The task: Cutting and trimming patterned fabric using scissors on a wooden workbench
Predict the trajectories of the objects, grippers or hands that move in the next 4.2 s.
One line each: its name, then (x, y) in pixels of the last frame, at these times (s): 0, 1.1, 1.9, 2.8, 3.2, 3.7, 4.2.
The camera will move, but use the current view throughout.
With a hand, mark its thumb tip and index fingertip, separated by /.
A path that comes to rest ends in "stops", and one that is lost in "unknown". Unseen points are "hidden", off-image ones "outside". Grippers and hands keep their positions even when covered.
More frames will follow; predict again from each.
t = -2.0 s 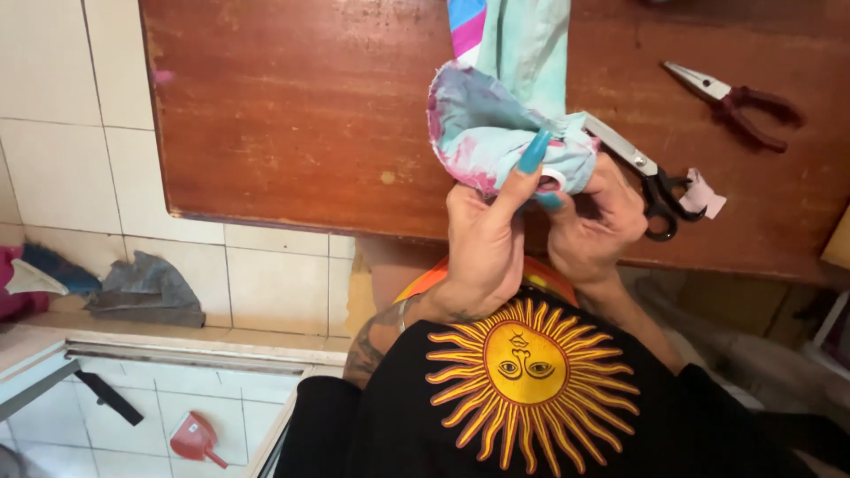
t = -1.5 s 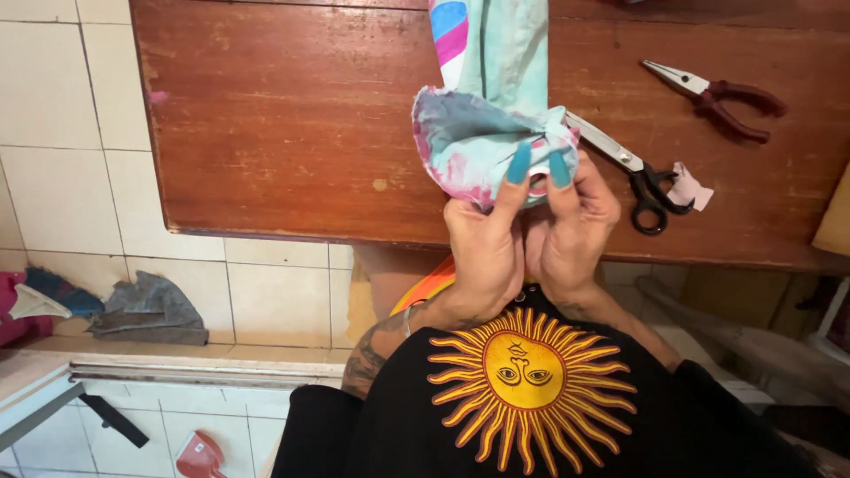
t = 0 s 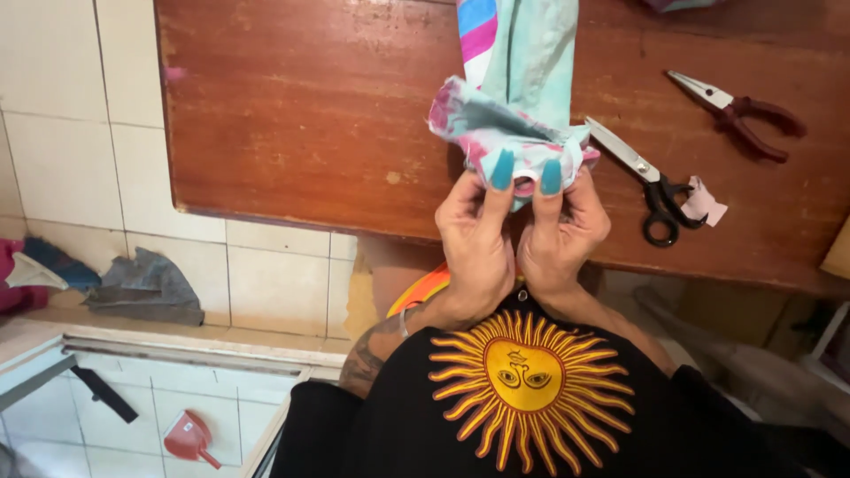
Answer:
mint and pink patterned garment: (515, 106) (525, 102) (504, 97) (506, 110) (510, 112) (500, 102) (478, 134)
red-handled needle-nose pliers: (734, 109) (734, 109) (791, 137) (598, 196) (597, 212) (580, 208) (584, 204)
left hand: (515, 173)/(518, 184) (486, 170)/(491, 184) (492, 176)/(497, 187) (510, 191)/(505, 207) (507, 199)/(497, 206) (516, 191)/(509, 178) (475, 234)/(473, 223)
right hand: (547, 177)/(530, 191) (674, 165)/(661, 166) (817, 157)/(771, 187) (606, 216)/(609, 185) (600, 234)/(616, 216) (577, 221)/(587, 206) (590, 230)/(600, 205)

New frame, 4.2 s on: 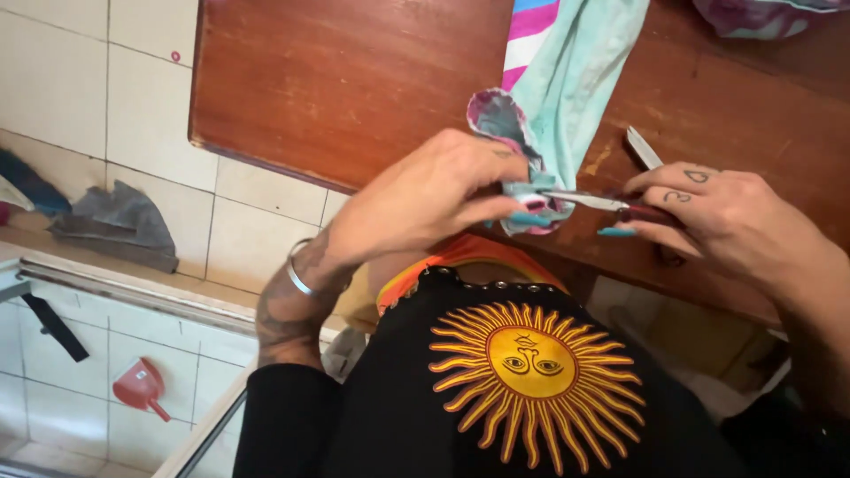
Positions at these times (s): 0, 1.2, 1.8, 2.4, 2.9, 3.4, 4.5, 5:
mint and pink patterned garment: (551, 113) (565, 75) (576, 86) (573, 100) (567, 94) (568, 82) (538, 84) (528, 92)
red-handled needle-nose pliers: (624, 207) (609, 242) (610, 238) (609, 243) (606, 224) (587, 226) hidden (757, 161)
left hand: (526, 215)/(523, 204) (526, 161)/(540, 148) (564, 185)/(565, 200) (563, 211)/(577, 202) (540, 162)/(552, 166) (554, 161)/(545, 203) (393, 86)/(355, 18) (422, 82)/(425, 124)
right hand: (624, 234)/(636, 212) (601, 273)/(619, 238) (606, 256)/(617, 239) (603, 257)/(623, 249) (598, 245)/(613, 212) (592, 244)/(593, 232) unknown

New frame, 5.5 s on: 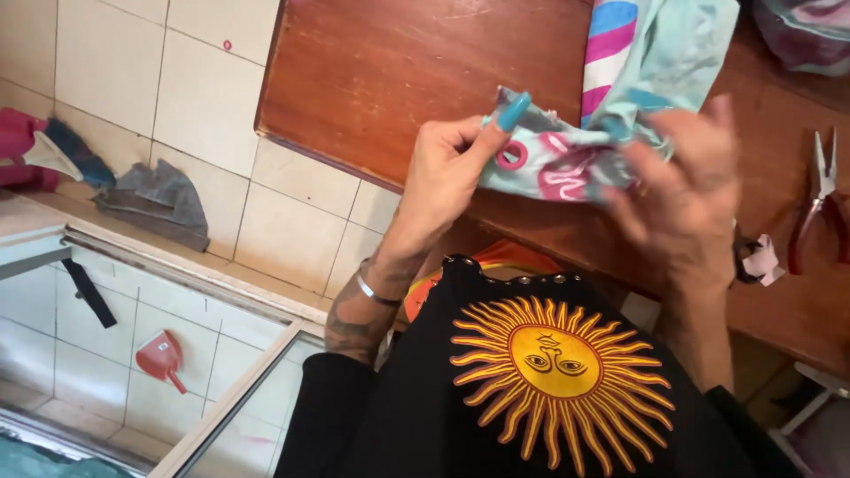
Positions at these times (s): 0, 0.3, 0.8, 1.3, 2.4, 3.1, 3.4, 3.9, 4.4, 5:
mint and pink patterned garment: (618, 113) (615, 114) (655, 106) (593, 123) (651, 98) (643, 107) (640, 103) (630, 94) (620, 103) (608, 107)
black-handled scissors: (738, 252) (738, 252) (738, 252) (738, 252) (738, 252) (738, 252) (729, 260) (749, 305) (670, 224) (626, 170)
left hand: (510, 124)/(518, 155) (554, 110)/(544, 153) (586, 151)/(588, 155) (516, 134)/(521, 121) (544, 123)/(533, 118) (551, 151)/(542, 133) (539, 147)/(540, 129) (530, 118)/(528, 131) (511, 130)/(505, 111) (504, 147)/(498, 123)
right hand: (594, 178)/(626, 124) (650, 164)/(627, 108) (739, 9)/(706, 20) (596, 63)/(633, 20) (792, 260)/(820, 249) (731, 290)/(774, 251) (732, 312)/(765, 297) (729, 342)/(745, 328) (700, 271)/(707, 242) (667, 195)/(705, 212)

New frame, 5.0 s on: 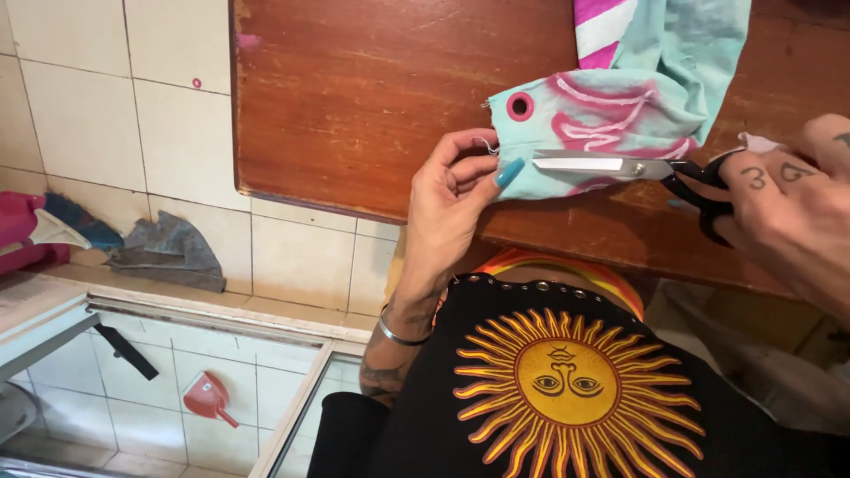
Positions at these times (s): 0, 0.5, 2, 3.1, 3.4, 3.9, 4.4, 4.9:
mint and pink patterned garment: (627, 106) (627, 102) (634, 90) (635, 91) (637, 95) (639, 104) (631, 111) (640, 113)
black-handled scissors: (657, 169) (653, 171) (650, 249) (629, 235) (625, 239) (685, 205) (677, 191) (667, 193)
left hand: (511, 170)/(498, 141) (512, 172)/(499, 142) (529, 177)/(506, 136) (523, 187)/(506, 145) (524, 187)/(504, 146) (529, 201)/(505, 156) (531, 206)/(507, 162) (537, 207)/(512, 163)
right hand: (708, 183)/(759, 198) (710, 173)/(754, 188) (674, 321)/(703, 309) (646, 293)/(675, 301) (640, 290)/(654, 309) (680, 267)/(719, 228) (718, 208)/(777, 211) (724, 232)/(760, 208)

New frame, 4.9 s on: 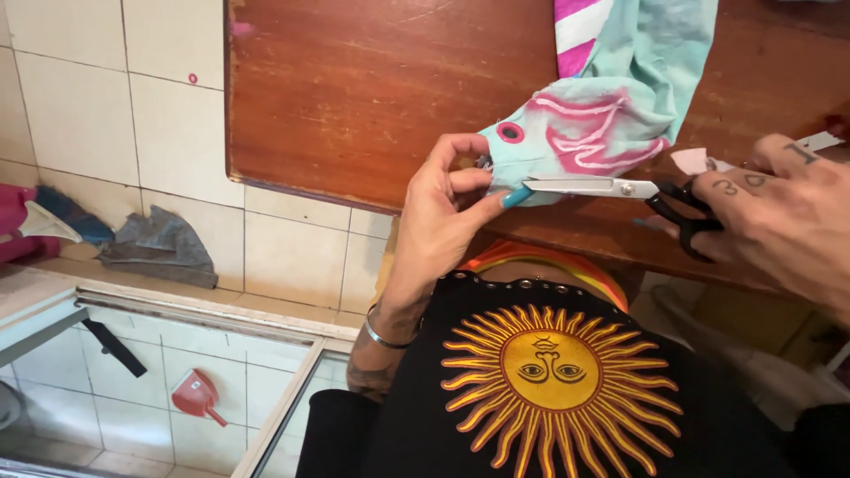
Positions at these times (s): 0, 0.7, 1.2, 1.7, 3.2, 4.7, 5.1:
mint and pink patterned garment: (611, 106) (615, 103) (615, 98) (616, 98) (619, 113) (663, 111) (683, 112)
black-handled scissors: (644, 190) (669, 180) (673, 172) (677, 165) (666, 228) (657, 244) (646, 242)
left hand: (515, 196)/(492, 154) (526, 201)/(503, 155) (526, 204)/(504, 147) (528, 202)/(506, 153) (545, 208)/(531, 157) (567, 199)/(561, 150) (587, 197)/(580, 158)
right hand: (697, 227)/(729, 204) (703, 186)/(754, 187) unknown

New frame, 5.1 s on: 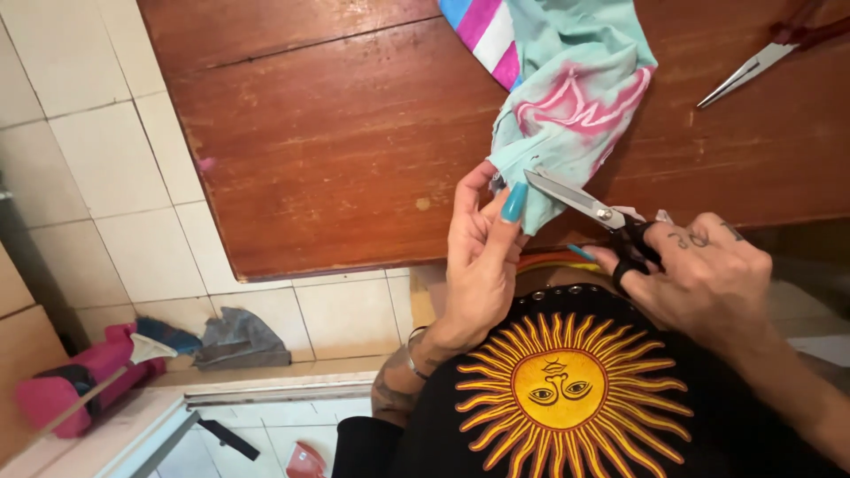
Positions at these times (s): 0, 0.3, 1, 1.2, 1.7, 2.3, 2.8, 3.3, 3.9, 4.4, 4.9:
mint and pink patterned garment: (571, 100) (575, 94) (575, 92) (572, 94) (570, 90) (523, 104) (510, 110) (491, 129) (476, 138) (527, 35) (534, 10)
black-handled scissors: (612, 219) (617, 213) (620, 201) (624, 199) (705, 196) (678, 118) (679, 112) (681, 107) (682, 95) outside outside
left hand: (513, 208)/(502, 170) (517, 203)/(503, 165) (521, 206)/(509, 169) (518, 209)/(505, 164) (523, 209)/(479, 157) (496, 197)/(469, 159) (490, 206)/(472, 160) (483, 224)/(473, 184) (489, 228)/(477, 186) (483, 209)/(445, 172) (463, 174)/(427, 152)
right hand: (594, 242)/(663, 261) (590, 232)/(665, 279) (598, 215)/(669, 247) (608, 209)/(682, 241) (657, 234)/(713, 204) (694, 131)/(805, 131) (680, 88)/(777, 95) (678, 80)/(790, 74) (673, 58)/(787, 49) outside (848, 81)/outside

